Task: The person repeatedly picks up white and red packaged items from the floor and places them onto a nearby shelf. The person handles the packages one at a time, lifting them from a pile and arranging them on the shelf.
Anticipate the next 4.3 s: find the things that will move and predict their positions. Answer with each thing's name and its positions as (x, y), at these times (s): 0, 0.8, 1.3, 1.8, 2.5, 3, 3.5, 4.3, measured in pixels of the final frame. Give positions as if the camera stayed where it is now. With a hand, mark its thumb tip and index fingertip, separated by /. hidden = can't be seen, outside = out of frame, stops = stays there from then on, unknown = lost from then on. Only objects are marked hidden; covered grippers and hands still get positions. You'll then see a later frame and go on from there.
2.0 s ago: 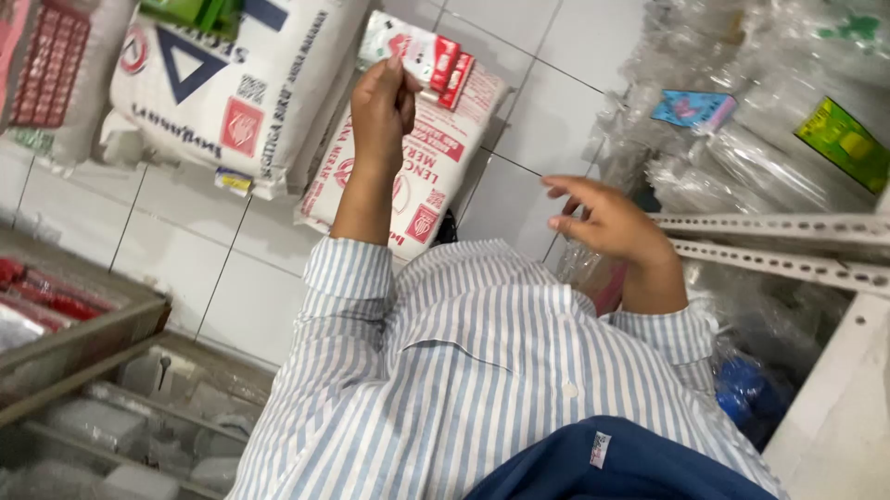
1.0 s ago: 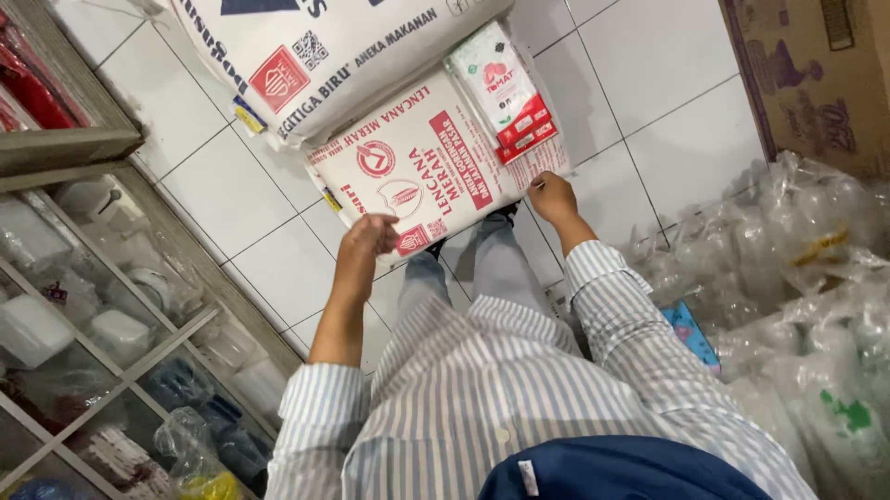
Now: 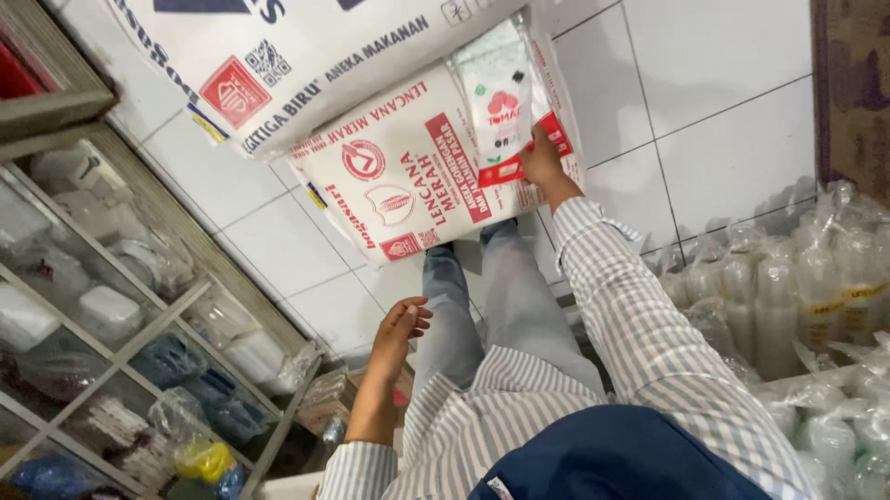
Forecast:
white and red Tomat plastic bag pack: (503, 114) (334, 286) outside outside outside outside outside outside
left hand: (412, 308)/(426, 302) (159, 422)/(287, 319) outside outside outside outside outside outside
right hand: (524, 144)/(533, 119) (381, 451)/(400, 413) outside outside outside outside outside outside

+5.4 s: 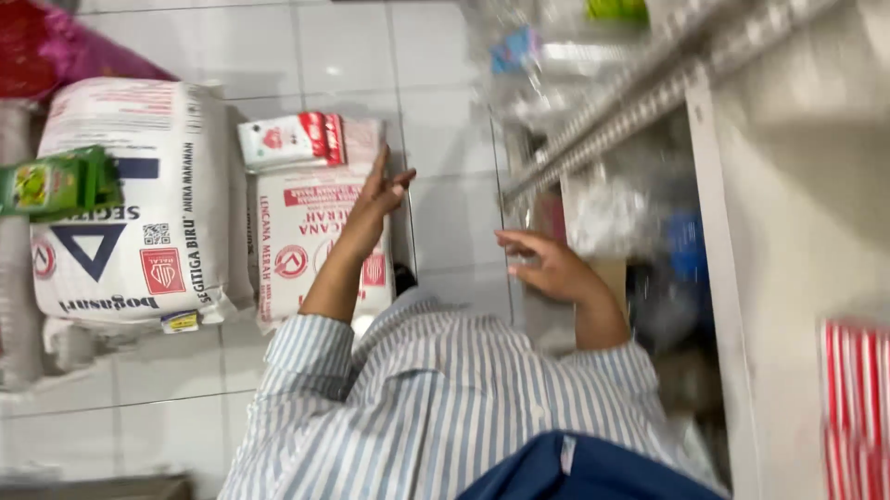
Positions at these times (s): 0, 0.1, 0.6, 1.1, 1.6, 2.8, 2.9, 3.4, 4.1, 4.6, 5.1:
white and red Tomat plastic bag pack: (285, 142) (285, 142) (285, 142) (285, 142) (286, 138) (260, 151) (229, 161) (242, 100) (459, 79) (824, 253) outside
left hand: (399, 190)/(383, 148) (386, 176)/(367, 132) (287, 154)/(263, 132) (281, 161)/(266, 171) (337, 220)/(332, 234) (252, 209)/(282, 178) (196, 207)/(220, 164) (177, 137)/(236, 79) (418, 78)/(458, 51) (754, 289)/(813, 223) (867, 410)/outside
right hand: (513, 271)/(501, 236) (497, 235)/(486, 199) (409, 148)/(393, 128) (337, 122)/(333, 118) (315, 144)/(311, 112) (308, 138)/(298, 146) (297, 149)/(284, 142) (260, 185)/(231, 103) (465, 153)/(496, 53) (762, 301)/(755, 225) (848, 385)/outside

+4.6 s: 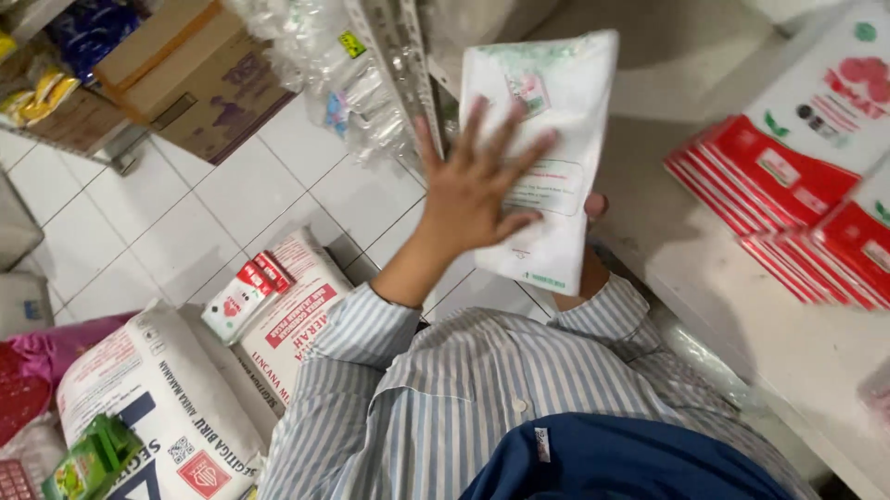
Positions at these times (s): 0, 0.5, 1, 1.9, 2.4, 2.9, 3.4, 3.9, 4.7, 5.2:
white and red Tomat plastic bag pack: (540, 160) (715, 216) (763, 177) (829, 123) hidden hidden hidden hidden hidden hidden
white and red Tomat plastic bag pack: (241, 301) (241, 301) (241, 301) (241, 301) (241, 301) (241, 301) (241, 301) (245, 299) (266, 299) (188, 344)
left hand: (543, 210)/(536, 130) (694, 249)/(696, 181) unknown
right hand: (543, 222)/(511, 157) (680, 230)/(719, 173) (773, 284)/(867, 243) (619, 261)/(641, 218) (387, 335)/(359, 305) (243, 351)/(217, 341) (241, 307)/(237, 303) (254, 292)/(238, 271) (276, 285)/(272, 282) (195, 328)/(175, 329)

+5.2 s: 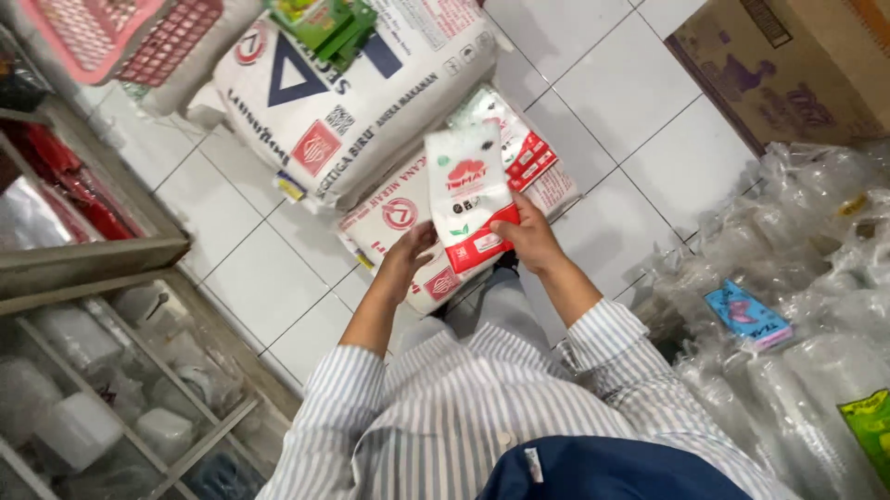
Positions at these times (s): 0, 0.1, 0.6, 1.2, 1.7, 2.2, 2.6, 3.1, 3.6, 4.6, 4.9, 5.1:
white and red Tomat plastic bag pack: (470, 192) (436, 192) (428, 294) outside outside outside outside outside hidden hidden hidden hidden
left hand: (410, 229)/(433, 225) (369, 214)/(422, 205) (335, 307)/(454, 277) outside outside outside outside outside unknown
right hand: (494, 227)/(492, 192) (474, 256)/(474, 210) (349, 423)/(354, 400) outside outside outside outside outside outside outside outside outside

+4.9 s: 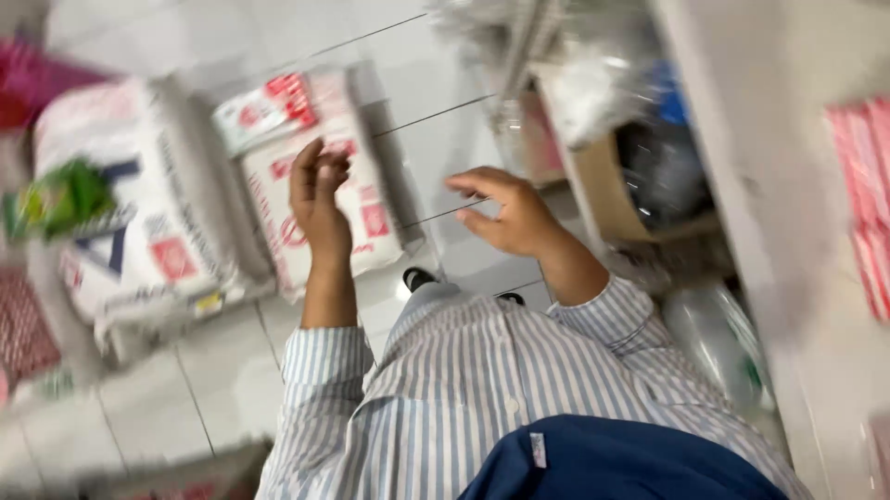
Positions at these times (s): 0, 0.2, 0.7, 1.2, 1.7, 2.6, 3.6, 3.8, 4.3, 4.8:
white and red Tomat plastic bag pack: (259, 115) (259, 115) (259, 115) (259, 115) (273, 102) (190, 87) (212, 132) (320, 157) (707, 301) (795, 366)
left hand: (325, 161)/(319, 135) (229, 184)/(216, 159) (157, 234)/(160, 223) (253, 188)/(256, 189) (311, 216)/(315, 220) (207, 189)/(227, 180) (127, 169)/(175, 95) (242, 166)/(298, 111) (622, 422)/(674, 312) (791, 373)/(842, 274)
right hand: (459, 214)/(448, 178) (395, 210)/(373, 177) (355, 119)/(344, 106) (306, 93)/(309, 95) (287, 103)/(301, 83) (241, 87)/(236, 83) (148, 167)/(112, 59) (258, 193)/(243, 92) (704, 343)/(688, 220) (871, 431)/(819, 320)

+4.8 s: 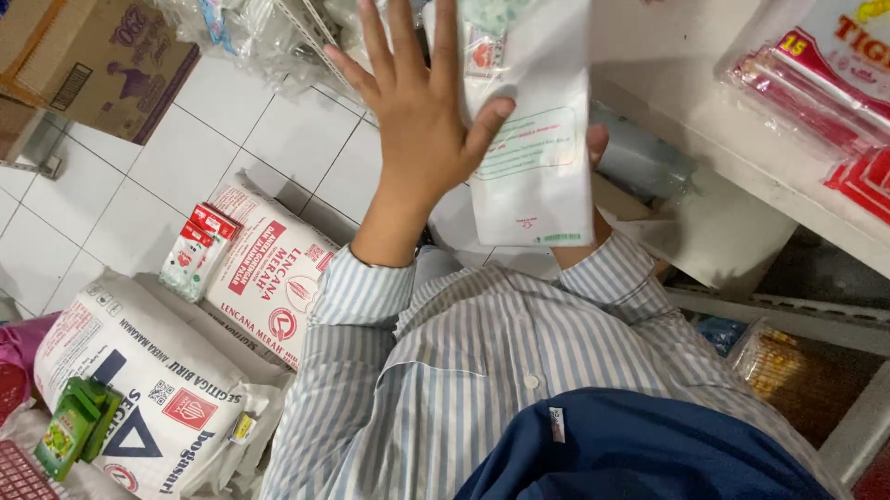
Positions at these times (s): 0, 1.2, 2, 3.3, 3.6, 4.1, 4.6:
white and red Tomat plastic bag pack: (528, 118) outside outside hidden hidden hidden hidden
right hand: (610, 116)/(536, 76) outside outside (141, 165)/(112, 149) (100, 196)/(82, 195) (194, 224)/(198, 224) (203, 247)/(207, 227)

